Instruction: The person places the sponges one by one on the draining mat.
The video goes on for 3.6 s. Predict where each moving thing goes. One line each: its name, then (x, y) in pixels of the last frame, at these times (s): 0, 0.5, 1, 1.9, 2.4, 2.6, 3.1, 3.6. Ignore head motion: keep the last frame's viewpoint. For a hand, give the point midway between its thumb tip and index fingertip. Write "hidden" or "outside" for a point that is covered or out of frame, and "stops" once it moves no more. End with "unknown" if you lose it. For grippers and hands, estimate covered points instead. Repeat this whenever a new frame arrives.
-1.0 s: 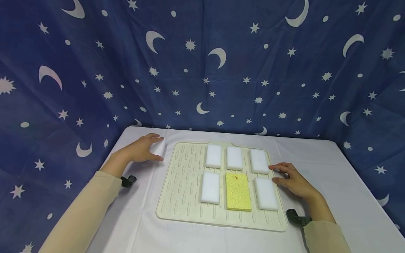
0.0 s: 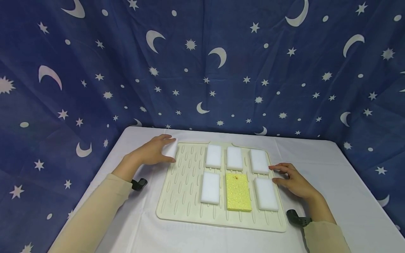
white sponge: (170, 149) (176, 150) (181, 151) (188, 153) (190, 154) stops

